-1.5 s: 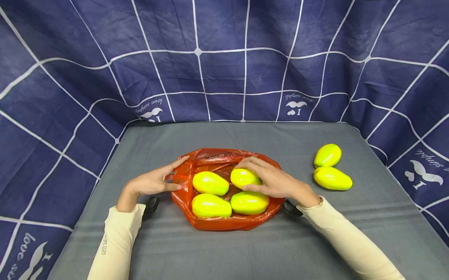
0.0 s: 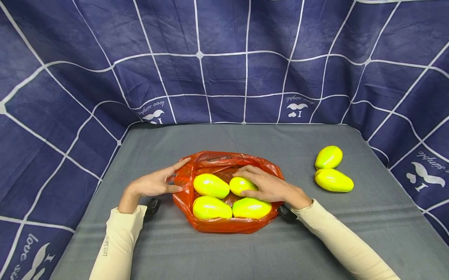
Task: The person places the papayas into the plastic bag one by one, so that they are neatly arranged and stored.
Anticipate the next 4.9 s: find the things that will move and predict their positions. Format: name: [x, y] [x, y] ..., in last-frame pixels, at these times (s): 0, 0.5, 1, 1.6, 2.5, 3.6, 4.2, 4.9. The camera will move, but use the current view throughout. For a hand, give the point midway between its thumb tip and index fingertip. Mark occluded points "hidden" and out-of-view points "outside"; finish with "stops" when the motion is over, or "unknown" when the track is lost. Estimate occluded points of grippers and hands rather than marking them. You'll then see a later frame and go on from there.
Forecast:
yellow-green papaya: [334, 180] [334, 180] [334, 180] [334, 180] [334, 180] [331, 179] [328, 180] [312, 170]
right hand: [235, 187] [234, 186] [254, 174] [285, 169] [333, 175] [330, 179] [327, 175] [309, 166]

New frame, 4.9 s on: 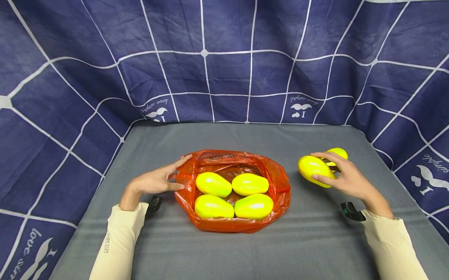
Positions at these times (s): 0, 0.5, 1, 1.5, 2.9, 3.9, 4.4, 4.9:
yellow-green papaya: [316, 171] [295, 163] [270, 154] [238, 158] [214, 164] [218, 166] stops
right hand: [312, 167] [290, 161] [262, 153] [228, 157] [205, 162] [221, 153] [258, 139] [309, 142]

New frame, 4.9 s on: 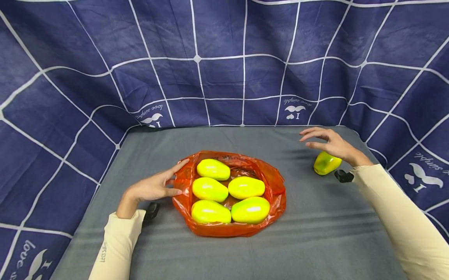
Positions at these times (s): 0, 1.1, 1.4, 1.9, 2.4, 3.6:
yellow-green papaya: [328, 163] [327, 162] [324, 156] [314, 147] [283, 147] [242, 165]
right hand: [303, 143] [321, 156] [321, 152] [311, 147] [278, 145] [237, 165]

